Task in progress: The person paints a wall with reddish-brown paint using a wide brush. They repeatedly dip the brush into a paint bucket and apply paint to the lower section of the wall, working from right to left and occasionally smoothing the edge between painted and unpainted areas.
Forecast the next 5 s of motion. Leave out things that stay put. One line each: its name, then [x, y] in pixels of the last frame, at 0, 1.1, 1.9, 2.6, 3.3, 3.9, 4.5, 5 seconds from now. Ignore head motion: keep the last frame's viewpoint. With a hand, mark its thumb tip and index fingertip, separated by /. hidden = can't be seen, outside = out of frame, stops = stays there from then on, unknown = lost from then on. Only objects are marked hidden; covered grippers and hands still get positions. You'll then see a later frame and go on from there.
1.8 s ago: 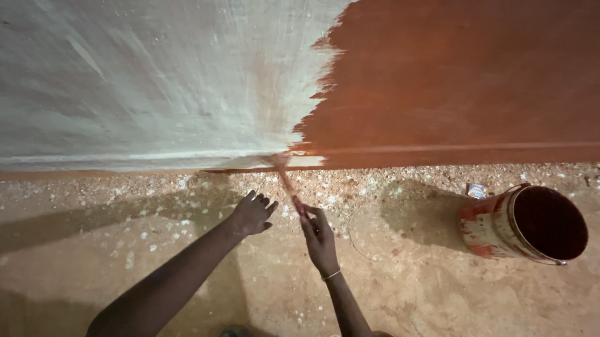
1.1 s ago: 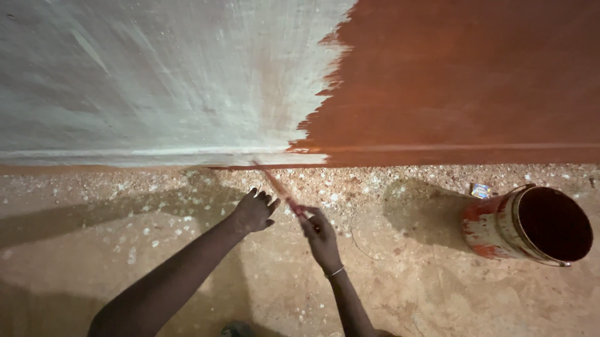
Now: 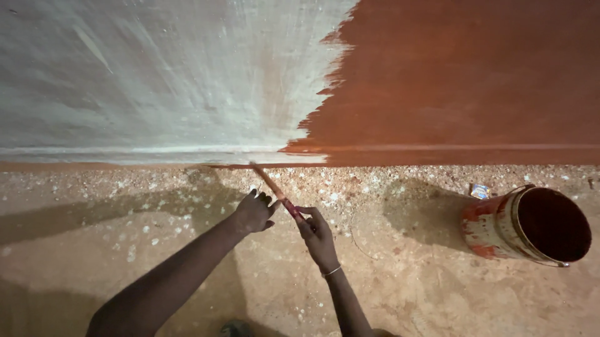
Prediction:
wide paint brush with red handle: [277, 190] [314, 180] [278, 183] [281, 183] [285, 181] [278, 187] [285, 181] [346, 177]
left hand: [270, 225]/[275, 201] [271, 228]/[275, 204] [269, 230]/[273, 207] [270, 231]/[273, 208] [271, 230]/[274, 207] [272, 229]/[274, 207] [273, 228]/[277, 207] [284, 220]/[294, 195]
right hand: [300, 217]/[299, 208] [320, 213]/[320, 206] [308, 213]/[302, 209] [307, 211]/[302, 207] [314, 211]/[310, 208] [302, 214]/[301, 206] [305, 213]/[305, 204] [344, 210]/[349, 206]

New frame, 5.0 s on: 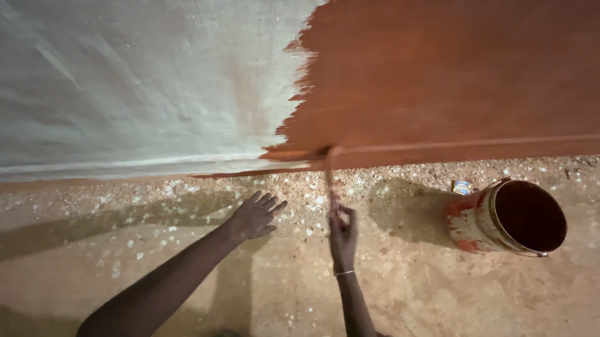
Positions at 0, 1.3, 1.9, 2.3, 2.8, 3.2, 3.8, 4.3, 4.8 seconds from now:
wide paint brush with red handle: [331, 183] [302, 189] [287, 185] [355, 183] [362, 181] [311, 193] [297, 179] [337, 180] [357, 182]
left hand: [273, 229]/[283, 203] [260, 193]/[244, 180] [232, 203]/[231, 194] [234, 205]/[233, 196] [254, 203]/[255, 191] [256, 203]/[260, 194] [258, 202]/[258, 194] [249, 208]/[247, 200] [246, 208]/[248, 200]
right hand: [331, 215]/[336, 211] [313, 220]/[316, 214] [298, 218]/[301, 210] [343, 209]/[350, 205] [361, 210]/[365, 201] [332, 218]/[332, 212] [310, 214]/[312, 207] [325, 213]/[333, 209] [343, 213]/[351, 208]

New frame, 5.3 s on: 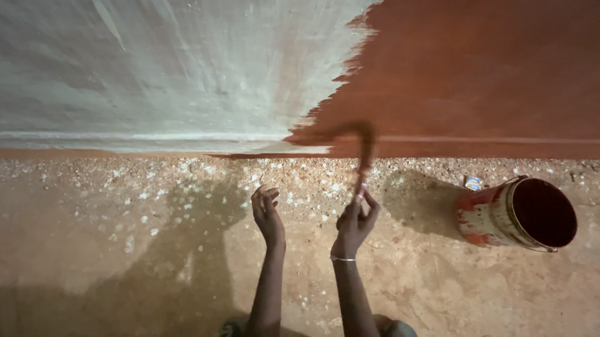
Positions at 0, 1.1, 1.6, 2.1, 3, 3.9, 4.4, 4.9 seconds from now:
wide paint brush with red handle: [364, 166] [361, 169] [344, 168] [326, 165] [281, 170] [363, 173] [363, 169] [366, 177]
left hand: [264, 194]/[265, 187] [271, 196]/[273, 189] [272, 194]/[275, 186] [274, 194]/[277, 186] [272, 195]/[277, 188] [273, 195]/[278, 187] stops
right hand: [354, 201]/[360, 194] [353, 203]/[360, 194] [342, 202]/[349, 191] [332, 200]/[337, 188] [300, 205]/[300, 194] [348, 202]/[356, 198] stops

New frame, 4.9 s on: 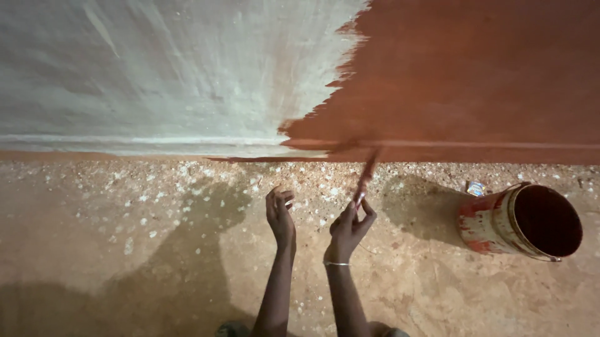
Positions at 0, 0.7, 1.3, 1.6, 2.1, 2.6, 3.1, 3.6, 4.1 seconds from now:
wide paint brush with red handle: [367, 178] [318, 168] outside [594, 217] [516, 222] [509, 225] [576, 272] outside [581, 276]
left hand: [277, 195]/[281, 188] [277, 195]/[283, 188] [320, 185]/[326, 184] [411, 211]/[411, 215] [469, 241]/[470, 221] [476, 250]/[503, 230] [464, 248]/[470, 243] [467, 246]/[492, 232] [468, 247]/[497, 231]
right hand: [347, 204]/[355, 200] [321, 203]/[326, 192] outside outside [537, 227]/[537, 227] [532, 230]/[531, 228] outside outside outside

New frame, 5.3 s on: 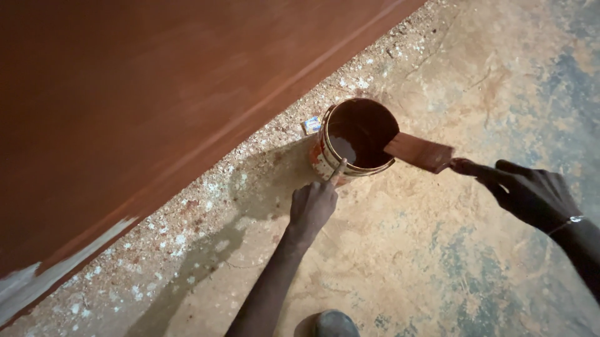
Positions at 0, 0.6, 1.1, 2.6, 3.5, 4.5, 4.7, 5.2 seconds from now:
wide paint brush with red handle: [435, 158] [426, 156] [384, 118] [115, 210] outside outside [23, 234] outside
left hand: [332, 189]/[340, 161] [338, 184]/[350, 157] [278, 189]/[266, 174] [104, 272]/[110, 257] [94, 266]/[98, 248] [75, 273]/[77, 251] [83, 268]/[84, 249] [95, 264]/[89, 247]
right hand: [486, 181]/[465, 161] [474, 172]/[465, 180] [424, 153]/[414, 133] [119, 280]/[125, 245] [38, 330]/[26, 295] [55, 312]/[53, 273] [85, 279]/[88, 238] [55, 317]/[49, 287]

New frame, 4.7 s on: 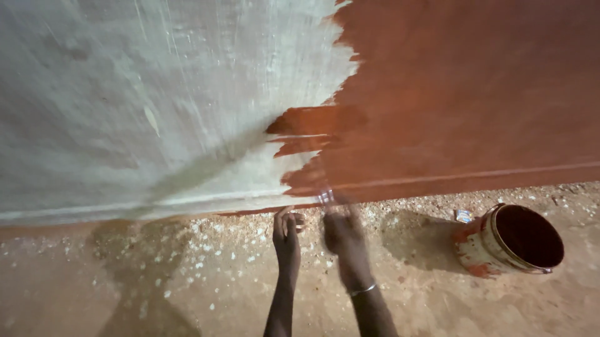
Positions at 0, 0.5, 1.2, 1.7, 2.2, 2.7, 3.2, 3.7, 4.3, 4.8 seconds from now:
wide paint brush with red handle: [321, 173] [251, 197] [323, 178] [307, 183] [269, 184] [269, 194] [303, 176] [353, 163] [325, 164] [334, 174]
left hand: [290, 216]/[291, 206] [291, 218]/[288, 207] [288, 216]/[291, 207] [287, 213]/[290, 204] [296, 216]/[301, 210] [297, 211]/[313, 209] [320, 209]/[326, 199] [314, 217]/[311, 194] [297, 230]/[298, 201] [348, 221]/[351, 200]
right hand: [334, 214]/[340, 194] [294, 229]/[293, 211] [317, 219]/[324, 204] [312, 221]/[314, 205] [304, 223]/[303, 208] [313, 228]/[312, 211] [332, 222]/[333, 204] [356, 210]/[356, 197] [338, 216]/[341, 199] [337, 233]/[343, 213]

